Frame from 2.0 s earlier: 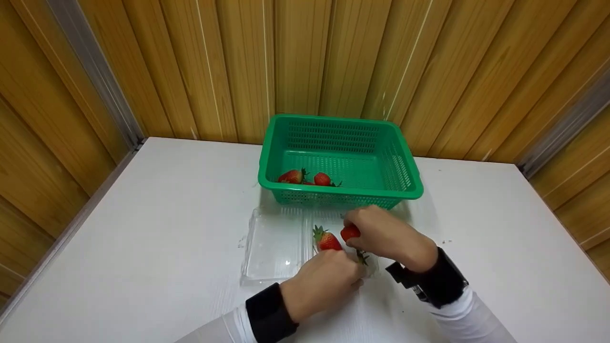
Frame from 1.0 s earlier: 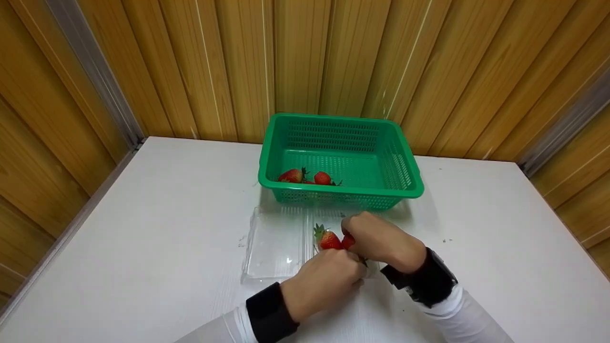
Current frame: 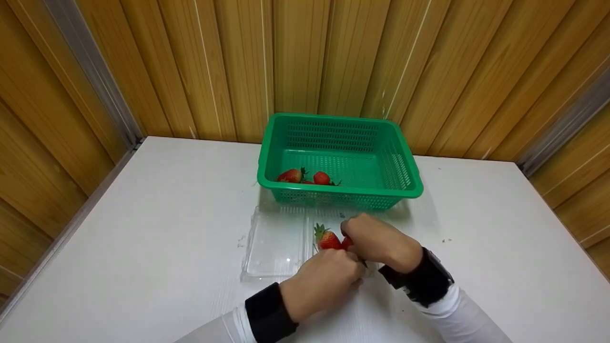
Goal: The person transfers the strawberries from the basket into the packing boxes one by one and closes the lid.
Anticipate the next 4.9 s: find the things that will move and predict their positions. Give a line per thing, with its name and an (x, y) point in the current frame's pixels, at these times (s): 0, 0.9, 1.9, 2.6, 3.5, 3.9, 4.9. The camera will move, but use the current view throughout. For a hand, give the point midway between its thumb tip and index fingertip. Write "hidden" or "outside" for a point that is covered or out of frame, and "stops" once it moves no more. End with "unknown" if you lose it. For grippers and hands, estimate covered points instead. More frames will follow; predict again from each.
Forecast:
right hand: (360, 249) (357, 248) (357, 218) (362, 170) (352, 167) (348, 176) (347, 187)

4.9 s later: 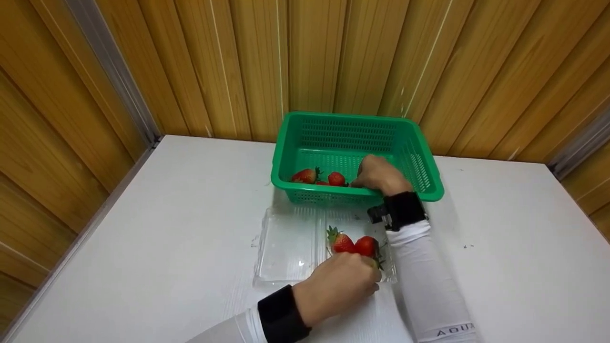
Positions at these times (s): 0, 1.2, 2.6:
right hand: (363, 188) (363, 192) (369, 173)

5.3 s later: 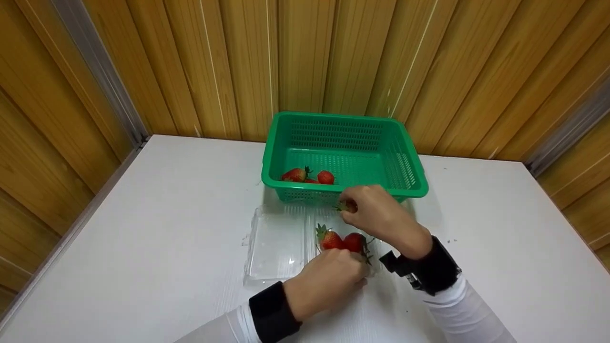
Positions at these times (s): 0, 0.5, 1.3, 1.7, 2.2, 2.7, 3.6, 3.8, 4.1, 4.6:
red strawberry with pale top: (351, 207) (345, 213) (347, 218) (347, 221) (346, 227) stops
right hand: (348, 214) (345, 220) (348, 225) (351, 228) (352, 229) (352, 230) (349, 212) (346, 208) (347, 187) (346, 170)

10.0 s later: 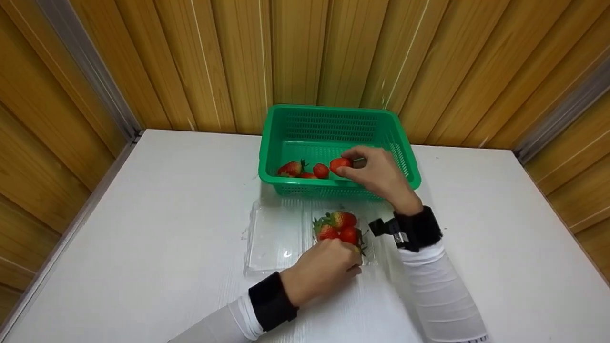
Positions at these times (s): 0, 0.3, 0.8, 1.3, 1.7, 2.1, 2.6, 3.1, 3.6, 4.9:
small red strawberry: (340, 167) (344, 168) (336, 178) (327, 187) (328, 192) (329, 197) (325, 206) (324, 211) (323, 214) (322, 216)
right hand: (345, 167) (350, 170) (340, 180) (331, 192) (331, 196) (332, 203) (327, 212) (325, 216) stops

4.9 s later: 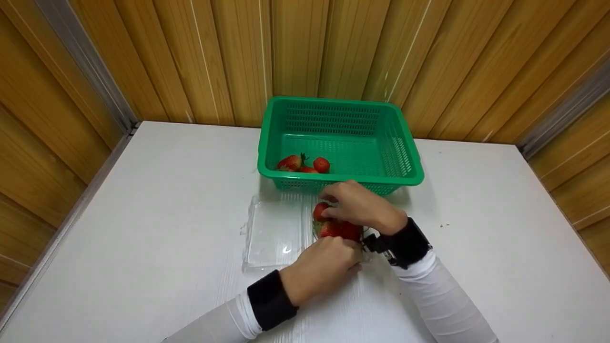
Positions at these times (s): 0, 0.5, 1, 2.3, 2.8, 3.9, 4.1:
left hand: (364, 266) (363, 268) (362, 267) (363, 268) (363, 268) (362, 244) (359, 226)
right hand: (326, 213) (350, 206) (368, 202) (370, 207) (369, 203) stops

